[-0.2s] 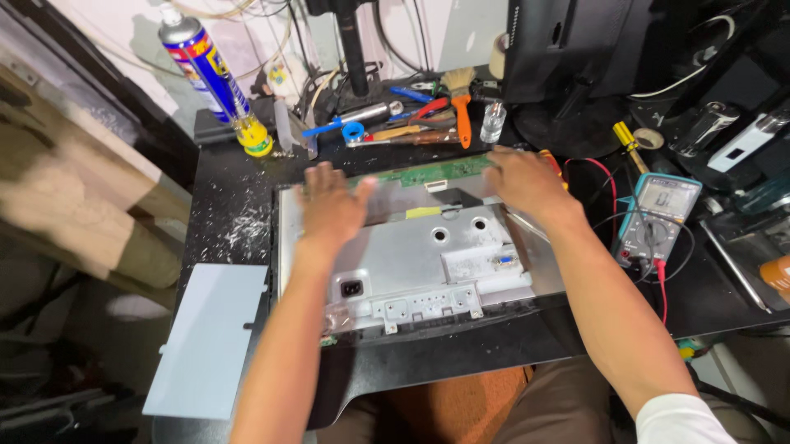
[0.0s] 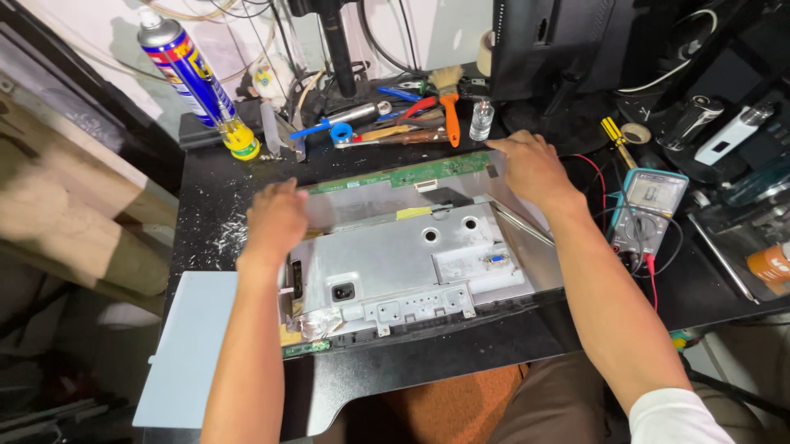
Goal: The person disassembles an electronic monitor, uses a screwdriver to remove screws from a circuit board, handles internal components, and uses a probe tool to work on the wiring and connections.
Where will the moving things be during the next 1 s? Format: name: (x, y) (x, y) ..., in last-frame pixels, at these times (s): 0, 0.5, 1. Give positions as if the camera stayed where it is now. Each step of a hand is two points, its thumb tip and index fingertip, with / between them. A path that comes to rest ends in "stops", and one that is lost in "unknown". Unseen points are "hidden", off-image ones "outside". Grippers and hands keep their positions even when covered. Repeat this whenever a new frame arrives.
left hand: (306, 192)/(292, 179) (286, 218)/(302, 188) (290, 218)/(311, 183)
right hand: (510, 158)/(489, 144) (500, 173)/(471, 157) (502, 177)/(468, 156)

